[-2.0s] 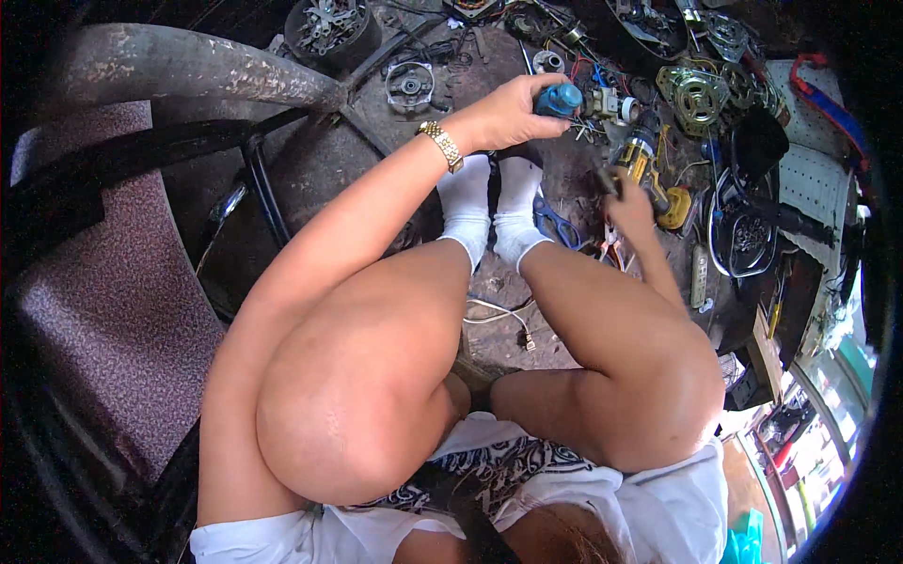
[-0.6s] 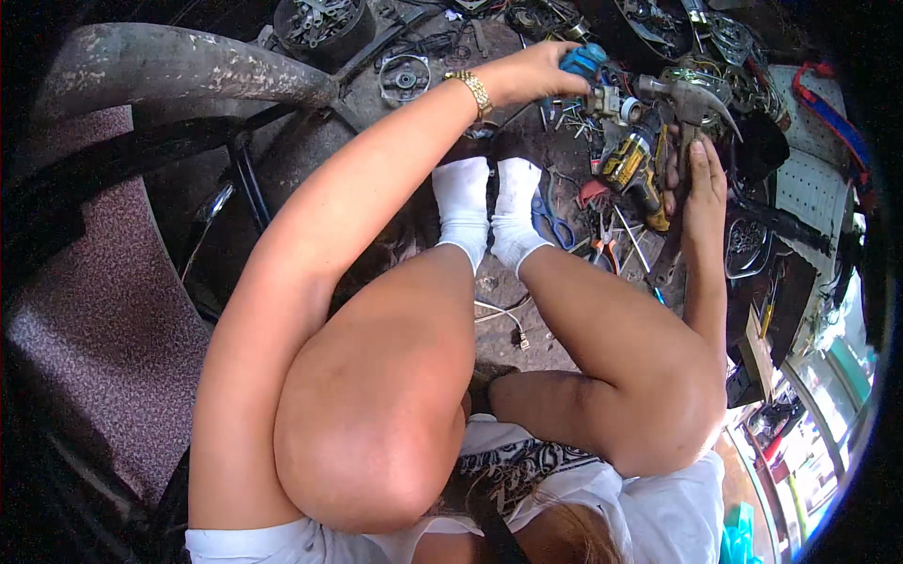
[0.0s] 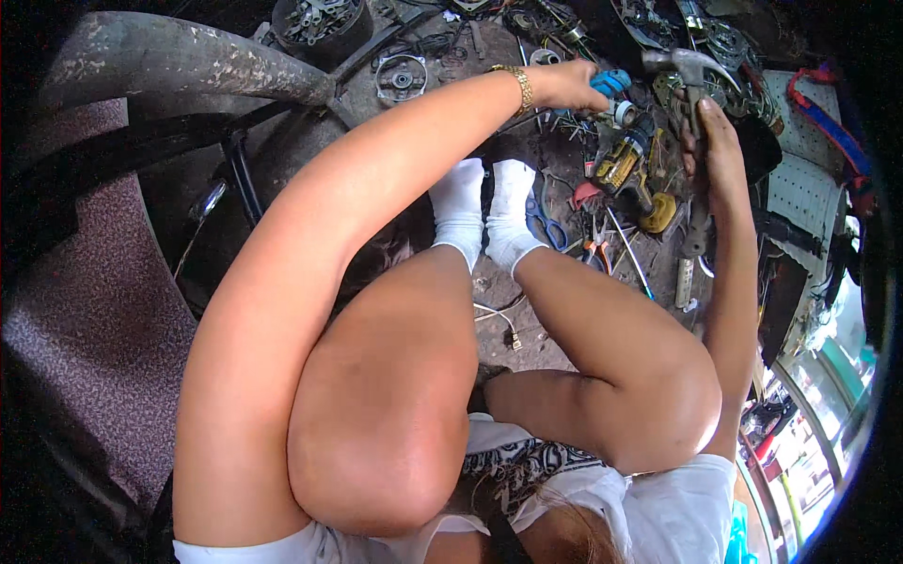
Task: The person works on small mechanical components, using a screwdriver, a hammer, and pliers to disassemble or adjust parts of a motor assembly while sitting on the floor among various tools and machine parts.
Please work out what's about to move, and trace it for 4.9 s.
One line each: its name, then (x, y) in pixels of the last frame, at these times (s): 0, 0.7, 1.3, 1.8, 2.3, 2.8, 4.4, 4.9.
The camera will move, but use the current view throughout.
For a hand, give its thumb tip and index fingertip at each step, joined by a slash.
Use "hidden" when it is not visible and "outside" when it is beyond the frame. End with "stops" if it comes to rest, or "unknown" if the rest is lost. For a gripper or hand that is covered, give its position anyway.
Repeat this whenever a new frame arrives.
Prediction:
blue-handled screwdriver: (607, 85) (599, 71) (574, 77) (549, 89) (557, 142) (558, 139) (549, 182) (555, 182)
claw hammer: (697, 124) (690, 137) (593, 198) (618, 131) (609, 113) (598, 97) stops
left hand: (610, 114)/(602, 96) (610, 103)/(594, 93) (582, 104)/(571, 68) (562, 131)/(556, 91) (468, 130)/(465, 120) (474, 141)/(469, 120) stops
right hand: (703, 103)/(678, 98) (685, 109)/(674, 108) (589, 195)/(595, 189) (608, 111)/(604, 119) (583, 147)/(576, 137) (585, 136)/(584, 132) (568, 196)/(570, 185) (572, 196)/(570, 178)

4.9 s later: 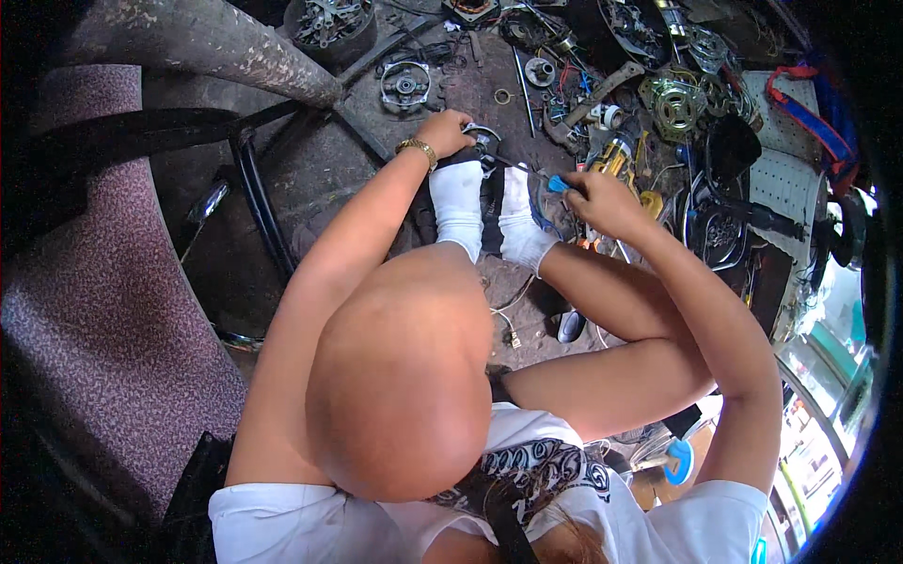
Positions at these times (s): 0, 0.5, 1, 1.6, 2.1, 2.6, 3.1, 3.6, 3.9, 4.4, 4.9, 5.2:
blue-handled screwdriver: (553, 182) (541, 180) (571, 161) (559, 206) (551, 233) (559, 250) stops
small brass ring: (502, 96) (502, 96) (502, 96) (502, 96) (502, 96) (502, 96) (501, 104) (502, 110) (514, 130) (512, 139) (477, 151) (476, 152)
left hand: (474, 143)/(468, 124) (475, 143)/(469, 125) (470, 142)/(467, 125) (480, 155)/(464, 131) (473, 145)/(458, 108) (448, 125)/(437, 115) (451, 157)/(442, 136) (463, 158)/(452, 133) (470, 159)/(453, 129) (469, 149)/(454, 130) (470, 136)/(463, 130) (466, 142)/(464, 133)
right hand: (570, 194)/(567, 178) (566, 203)/(554, 173) (591, 181)/(584, 151) (549, 209)/(558, 188) (482, 167)/(484, 166) (535, 141)/(532, 121) (510, 103)/(505, 97) (503, 117)/(512, 101) (511, 137)/(522, 124) (510, 148)/(519, 134) (488, 162)/(492, 142) (483, 162)/(485, 142)

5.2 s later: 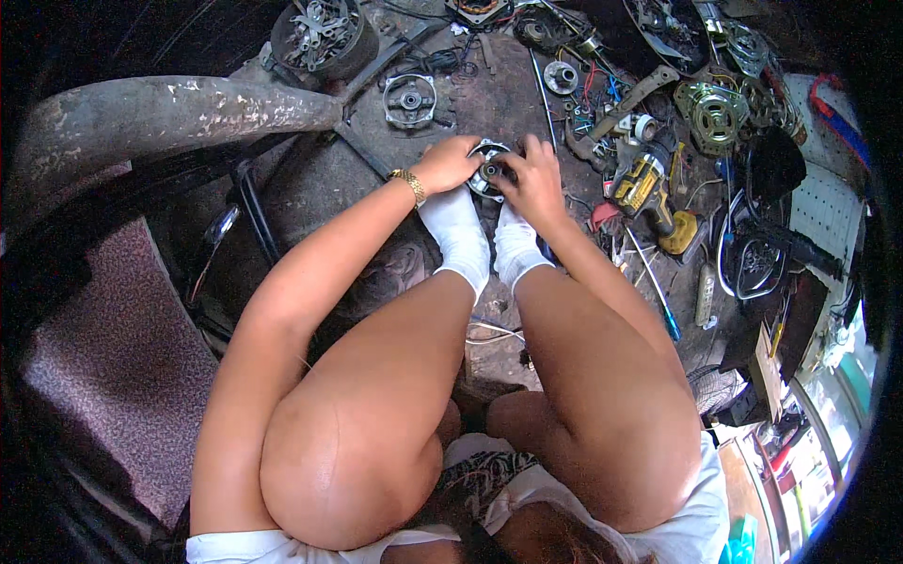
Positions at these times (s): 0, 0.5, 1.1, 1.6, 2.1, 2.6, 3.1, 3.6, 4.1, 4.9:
small brass ring: (491, 171) (491, 172) (490, 171) (495, 163) (508, 161) (523, 164) (537, 171) (533, 149) hidden hidden
orange-handled pliers: (620, 271) (620, 271) (620, 271) (620, 271) (614, 274) (571, 216) (567, 217) (573, 221) hidden hidden
left hand: (482, 158)/(481, 147) (481, 168)/(482, 146) (476, 167)/(476, 141) (492, 154)/(496, 158) (497, 142)/(504, 152) (517, 143)/(519, 159) (536, 154)/(534, 164) (543, 131)/(540, 146) unknown
right hand: (499, 180)/(501, 159) (504, 178)/(504, 162) (494, 184)/(498, 162) (539, 185)/(558, 161) (605, 303)/(620, 289) (574, 246)/(575, 219) (556, 236)/(563, 209) (572, 239)/(575, 221) (627, 269)/(638, 257) (626, 267)/(637, 254)

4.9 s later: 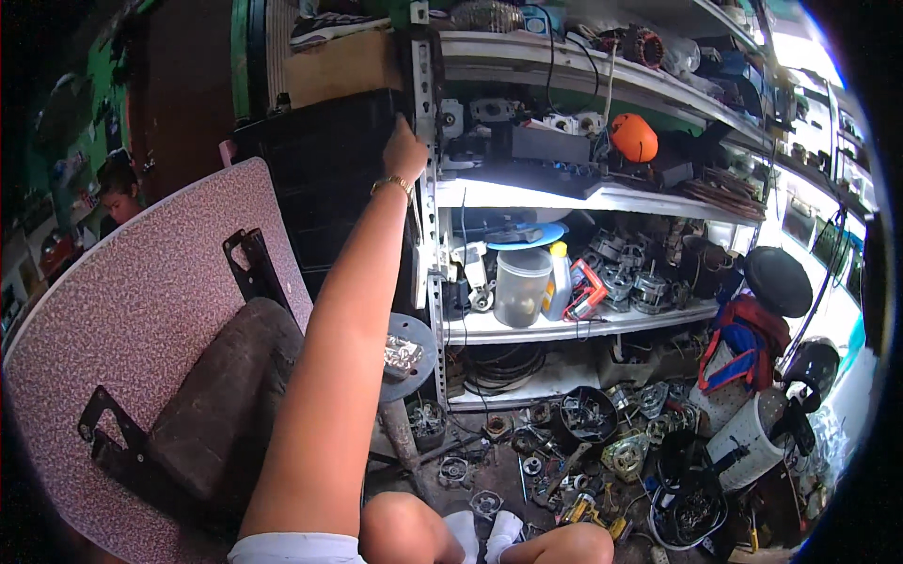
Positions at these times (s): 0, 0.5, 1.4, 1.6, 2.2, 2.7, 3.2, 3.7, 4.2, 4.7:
white power strip: (419, 276) (419, 276) (419, 276) (419, 276) (433, 276) (452, 282) (413, 269) (393, 207) (394, 204) (406, 195)
black plug with cord: hidden hidden (450, 122) (455, 126) (441, 116) (447, 127) (438, 131) (404, 166) (404, 167) (411, 162)
left hand: (412, 132)/(400, 114) (408, 133)/(402, 131) (420, 164)/(413, 177) (436, 258)/(413, 264) (433, 259)/(423, 259) (466, 261)/(437, 258) (415, 244)/(405, 255) (366, 180)/(391, 178) (367, 173)/(390, 168) (369, 169)/(397, 162)
right hand: outside (610, 543)/(614, 536) (436, 131)/(441, 131) (443, 130)/(449, 125) (433, 128)/(438, 125) (433, 131)/(444, 136) (433, 130)/(434, 136) (395, 150)/(403, 153) stops

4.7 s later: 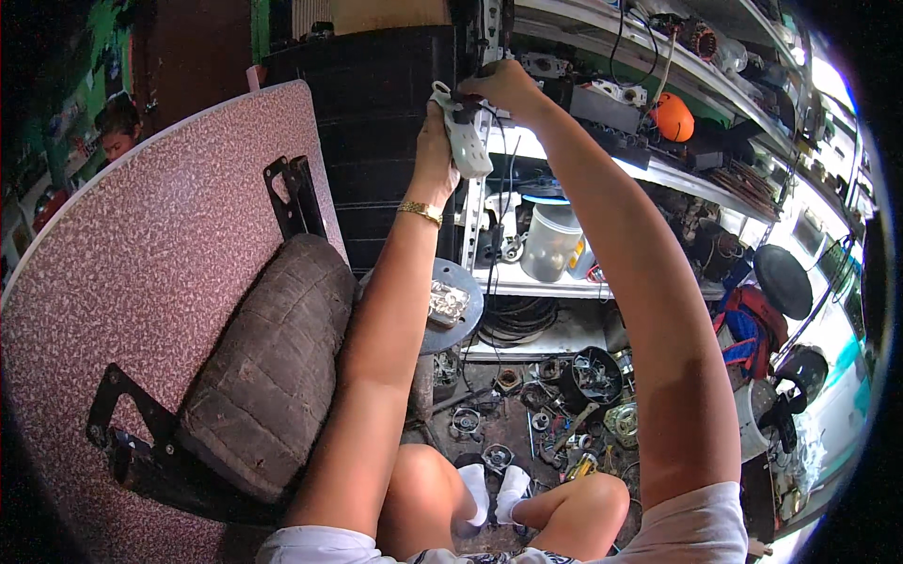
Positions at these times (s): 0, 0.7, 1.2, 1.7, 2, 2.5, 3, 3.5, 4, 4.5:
silver motor end cover: (497, 458) (497, 458) (497, 458) (497, 458) (497, 458) (497, 458) (491, 458) (495, 456) (498, 453) (514, 440)
small brass ring: hidden hidden hidden hidden hidden (506, 450) (494, 460) stops
white power strip: (464, 135) (476, 148) (493, 154) hidden hidden hidden hidden hidden hidden hidden
black plug with cord: (468, 103) (515, 89) hidden hidden hidden hidden hidden hidden hidden hidden
left hand: (427, 103)/(455, 101) (438, 113)/(451, 124) (435, 156)/(449, 159) (548, 351)/(556, 352) (520, 424)/(535, 415) (503, 448)/(511, 439) (474, 454)/(478, 440) (485, 465)/(483, 452) (483, 467)/(484, 456) (487, 462)/(495, 447)
right hand: (456, 89)/(465, 89) (487, 98)/(504, 88) (580, 264)/(578, 247) (640, 460)/(637, 455) (567, 459)/(563, 452) (506, 458)/(507, 447) (498, 467)/(496, 454) (498, 470)/(496, 458) (500, 469)/(497, 460) (549, 444)/(548, 443)

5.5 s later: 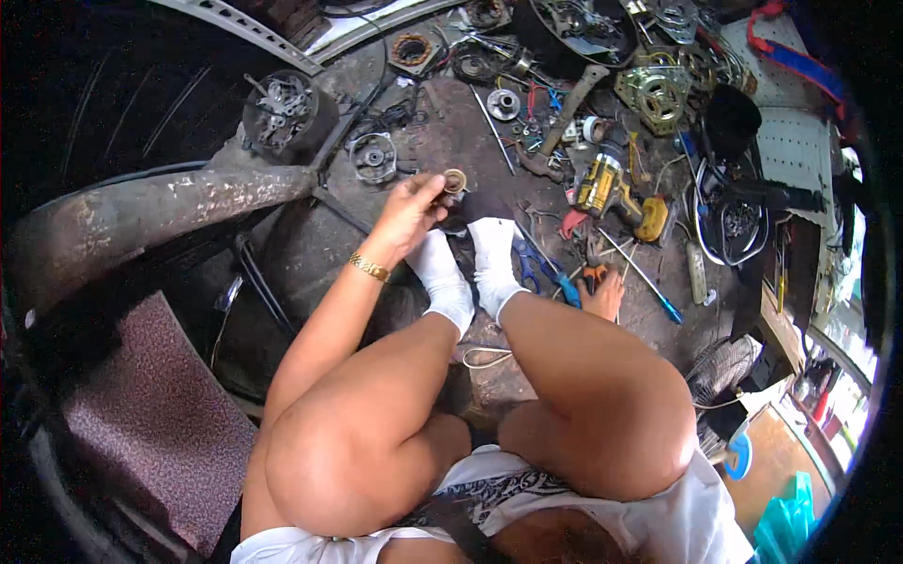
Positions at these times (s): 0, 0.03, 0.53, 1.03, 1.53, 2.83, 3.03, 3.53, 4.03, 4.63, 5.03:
small brass ring: (453, 180) (452, 183) (457, 181) (440, 181) (444, 186) (457, 166) (459, 164) (463, 161) (463, 165) (462, 158) (443, 182)
orange-handled pliers: (593, 269) (590, 269) (596, 238) (494, 219) (487, 223) (487, 213) (493, 211) (498, 208) (496, 213) (494, 208) (519, 224)
left hand: (440, 179)/(450, 181) (438, 178)/(449, 180) (437, 171)/(449, 183) (423, 170)/(439, 181) (426, 172)/(439, 182) (429, 163)/(447, 168) (432, 164)/(448, 171) (443, 167)/(450, 173) (443, 171)/(451, 172) (446, 170)/(450, 170) (435, 176)/(441, 182)
right hand: (589, 278)/(605, 262) (588, 278)/(603, 261) (584, 258)/(580, 232) (500, 254)/(488, 217) (498, 254)/(483, 217) (493, 234)/(483, 195) (499, 235)/(486, 200) (502, 231)/(490, 197) (500, 237)/(490, 200) (500, 235)/(491, 200) (534, 249)/(525, 212)

